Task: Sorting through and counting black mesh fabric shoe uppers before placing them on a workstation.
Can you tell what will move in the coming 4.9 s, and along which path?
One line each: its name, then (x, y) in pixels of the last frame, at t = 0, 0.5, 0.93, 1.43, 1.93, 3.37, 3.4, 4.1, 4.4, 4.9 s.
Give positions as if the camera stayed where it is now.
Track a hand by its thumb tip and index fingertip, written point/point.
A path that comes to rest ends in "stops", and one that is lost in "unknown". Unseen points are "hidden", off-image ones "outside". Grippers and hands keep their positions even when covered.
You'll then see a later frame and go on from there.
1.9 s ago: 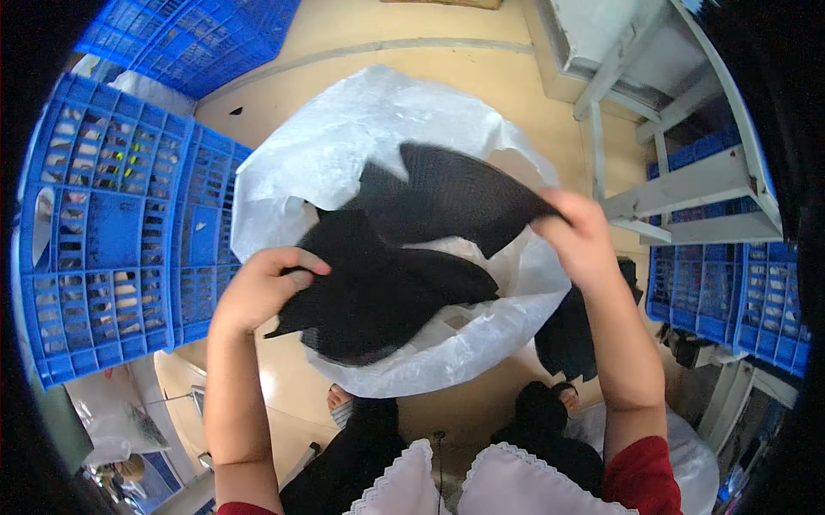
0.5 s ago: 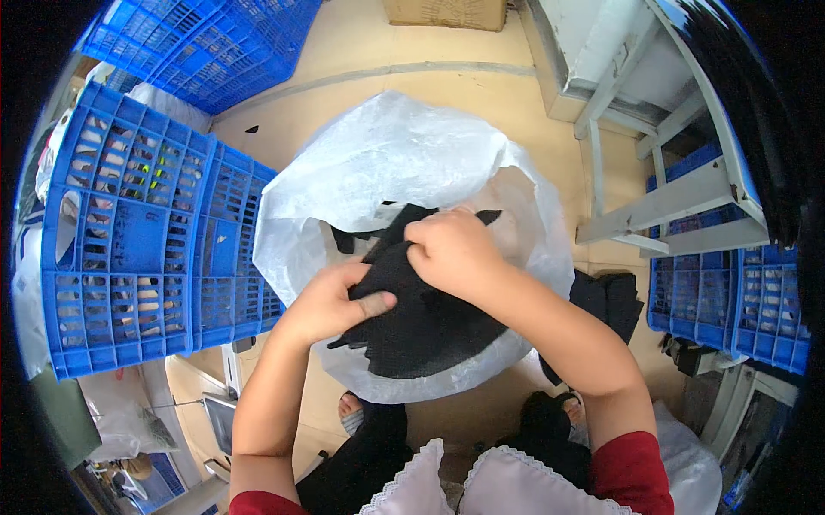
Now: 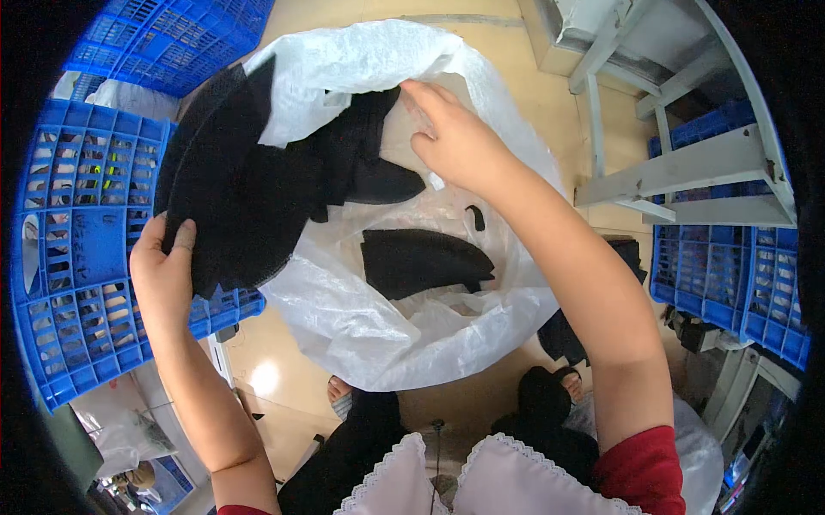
white plastic bag: (406, 212) (387, 202) stops
stack of black mesh uppers: (235, 193) (234, 196) (227, 200) (233, 199) (242, 195) (620, 299) (609, 302) (582, 296) stops
stack of black mesh uppers: (361, 161) (361, 161) (354, 169) (342, 191) (464, 248) (418, 289) (418, 288) (462, 290) (517, 295) (519, 288)
left hand: (188, 224)/(184, 215) (194, 224)/(190, 217) (194, 249)/(190, 235) (200, 245)/(196, 233) (211, 245)/(190, 206) (622, 324)/(613, 307) (603, 328)/(591, 314) (562, 308)/(559, 268) (490, 306)/(473, 244) (470, 280)/(483, 244)
right hand: (422, 135)/(409, 87) (408, 170)/(408, 141) (361, 136)/(368, 110) (364, 145)/(374, 122) (493, 245)/(485, 226) (425, 327)/(428, 295) (420, 315)/(426, 291) (450, 307)/(453, 279) (463, 331)/(468, 291) (465, 331)/(472, 296)

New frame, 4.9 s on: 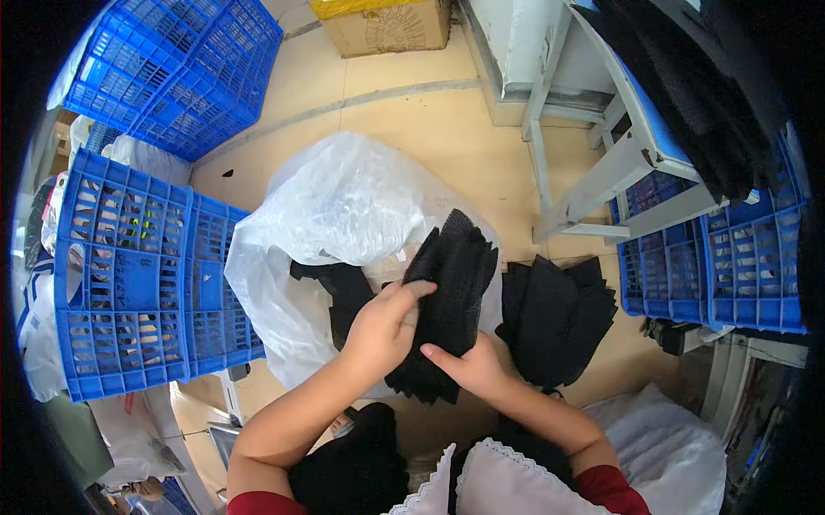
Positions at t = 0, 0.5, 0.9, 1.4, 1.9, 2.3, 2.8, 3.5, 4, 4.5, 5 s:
stack of black mesh uppers: (445, 305) (448, 304) (446, 305) (450, 305) (453, 306) (456, 307) (452, 307) (448, 301) (449, 295) (490, 305) (574, 336)
left hand: (419, 307)/(425, 278) (431, 313)/(429, 289) (420, 305)/(419, 279) (431, 313)/(428, 285) (441, 324)/(427, 294) (430, 309)/(431, 286) (420, 307)/(424, 281) (421, 314)/(422, 286) (432, 317)/(417, 287) (406, 342)/(429, 301) (549, 406)/(566, 401)
right hand: (426, 349)/(432, 323) (428, 353)/(435, 323) (422, 359)/(433, 325) (422, 359)/(435, 324) (418, 364)/(435, 320) (417, 368)/(433, 317) (416, 369)/(435, 311) (419, 357)/(439, 306) (418, 359)/(439, 305) (529, 283)/(474, 302) (614, 338)/(596, 321)

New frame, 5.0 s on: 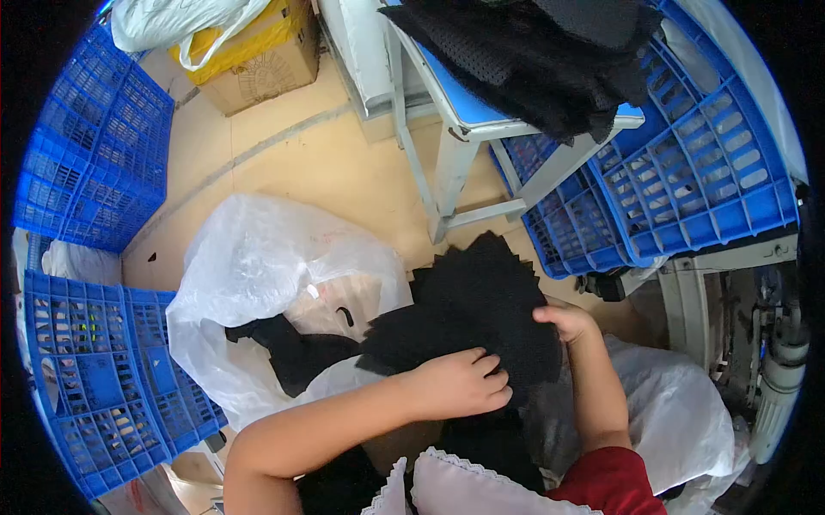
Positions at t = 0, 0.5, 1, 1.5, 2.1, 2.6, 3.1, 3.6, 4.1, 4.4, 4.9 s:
white plastic bag: (286, 309) (286, 309) (286, 309) (255, 318) (261, 318) (257, 323) (260, 315) (285, 321) stops
stack of black mesh uppers: (467, 328) (473, 317) (471, 319) (381, 351) stops
black mesh shoe upper: hidden hidden hidden (209, 283) (209, 283) (224, 282) (223, 283) (212, 349) (232, 361) (272, 364) (288, 364)
left hand: (480, 397)/(496, 387) (460, 365)/(466, 358) (339, 355)/(339, 340) (205, 302)/(200, 280) (312, 397)/(303, 376) (256, 294)/(252, 276) (230, 286)/(225, 269) (247, 324)/(253, 317) (267, 351)/(261, 344) (293, 382)/(290, 376) (305, 391)/(302, 383)
right hand: (531, 312)/(511, 300) (513, 337)/(512, 325) (513, 318)/(529, 319) (214, 276)/(219, 245) (212, 256)/(214, 210) (199, 277)/(205, 234) (198, 261)/(201, 214) (278, 308)/(274, 296) (347, 341)/(326, 330) (369, 382)/(353, 380) (383, 383)/(367, 380)

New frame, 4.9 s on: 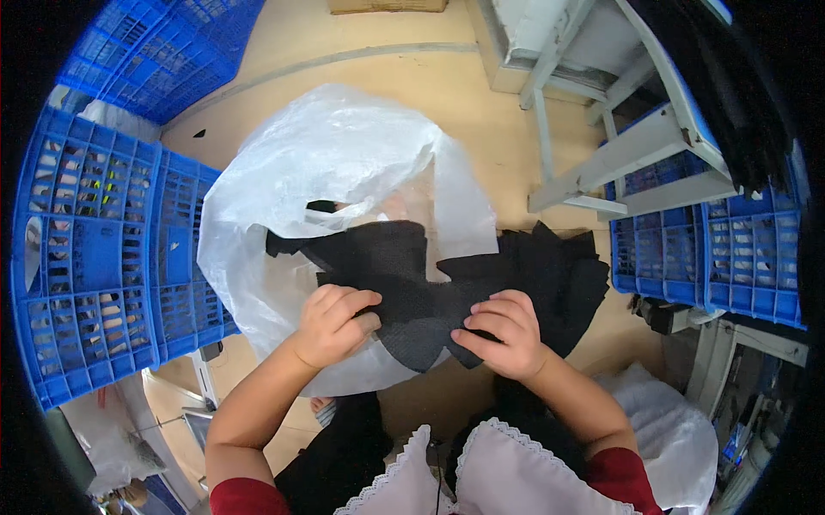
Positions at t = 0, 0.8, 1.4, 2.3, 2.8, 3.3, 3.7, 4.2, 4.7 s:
white plastic bag: (346, 241) (346, 241) (346, 241) (346, 241) (343, 244) (331, 252) (323, 246) (348, 246) (348, 246)
black mesh shoe upper: (432, 296) (570, 296) (563, 294) (541, 292) (534, 268) stops
black mesh shoe upper: hidden hidden hidden (332, 256) (332, 256) (332, 256) (313, 253) (286, 254) (273, 309)
black mesh shoe upper: hidden hidden hidden hidden hidden (280, 231) (280, 231) (280, 231) (321, 250)
left hand: (372, 327)/(375, 317) (498, 328)/(513, 321) (496, 328)/(512, 319) (517, 343)/(522, 333) (324, 239)/(329, 220) (299, 166)/(301, 155) (298, 200)/(293, 206) (266, 219)/(275, 228) (270, 307)/(277, 280)
right hand: (474, 340)/(463, 333) (561, 355)/(558, 341) (560, 354)/(561, 342) (553, 322)/(571, 298) (433, 331)/(419, 299) (392, 385)/(390, 376) (307, 230)/(314, 210) (290, 260)/(277, 258) (327, 251)/(318, 220)

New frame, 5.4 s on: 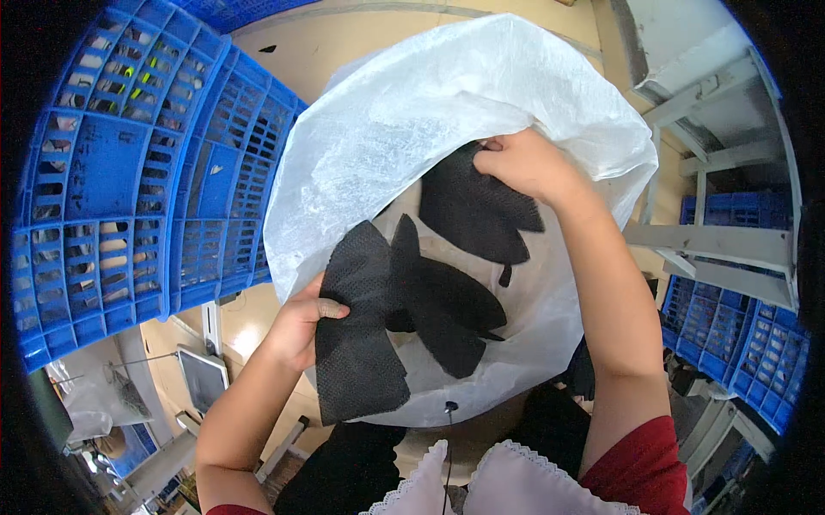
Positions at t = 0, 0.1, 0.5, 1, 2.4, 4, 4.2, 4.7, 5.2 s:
black mesh shoe upper: (374, 315) (374, 315) (379, 307) (364, 297) (319, 278) (221, 240) (222, 238) (240, 246) (309, 257)
black mesh shoe upper: (477, 206) (494, 218) (477, 233) (440, 229) (353, 188) hidden hidden hidden hidden
black mesh shoe upper: hidden hidden hidden hidden hidden (375, 186) (388, 207) (517, 215) (330, 206)
left hand: (342, 313)/(360, 266) (342, 307)/(360, 263) (353, 276)/(369, 253) (330, 256)/(352, 232) (268, 244)/(311, 210) (165, 267)/(168, 251) (163, 263)/(168, 242) (182, 256)/(183, 222) (259, 263)/(269, 222)
right hand: (479, 158)/(473, 137) (500, 179)/(491, 163) (504, 198)/(474, 191) (472, 211)/(489, 205) (451, 194)/(449, 165) (396, 164)/(397, 153) (416, 208)/(402, 195) (585, 202)/(536, 149) (383, 324)/(324, 277)

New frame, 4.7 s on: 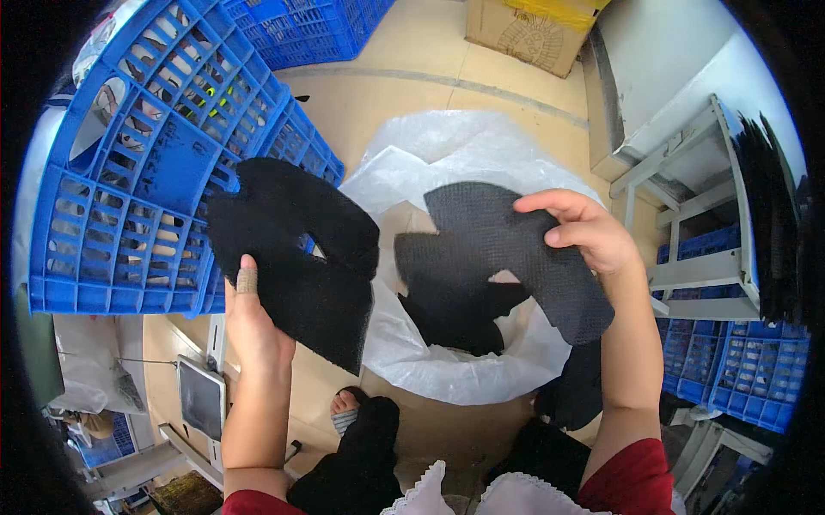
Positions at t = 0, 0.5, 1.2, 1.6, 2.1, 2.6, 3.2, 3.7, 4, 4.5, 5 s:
black mesh shoe upper: (299, 257) (364, 267) (334, 248) (288, 263) (293, 263) (302, 260) (353, 262) (364, 267) (353, 250) (365, 229) (251, 191)
black mesh shoe upper: (503, 255) (379, 237) hidden hidden hidden hidden hidden hidden hidden hidden hidden
black mesh shoe upper: (458, 322) (458, 322) (458, 322) (445, 319) (453, 290) (474, 278) (490, 301) (426, 282) (472, 228) (376, 218) hidden
left hand: (245, 257)/(243, 232) (313, 272)/(322, 245) (283, 272)/(292, 256) (231, 269)/(243, 252) (237, 269)/(251, 252) (246, 271)/(257, 250) (297, 269)/(317, 241) (320, 266)/(348, 241) (312, 248)/(321, 221) (299, 262)/(336, 233) (227, 235)/(207, 200)
right hand: (551, 245)/(517, 209) (410, 316)/(378, 277) (343, 366)/(319, 331) (476, 325)/(486, 312) (473, 286)/(479, 278) (479, 271)/(462, 233) (529, 265)/(501, 236) (460, 224)/(470, 222) (518, 188)/(523, 184) (325, 300)/(333, 243) (447, 169)/(410, 189)

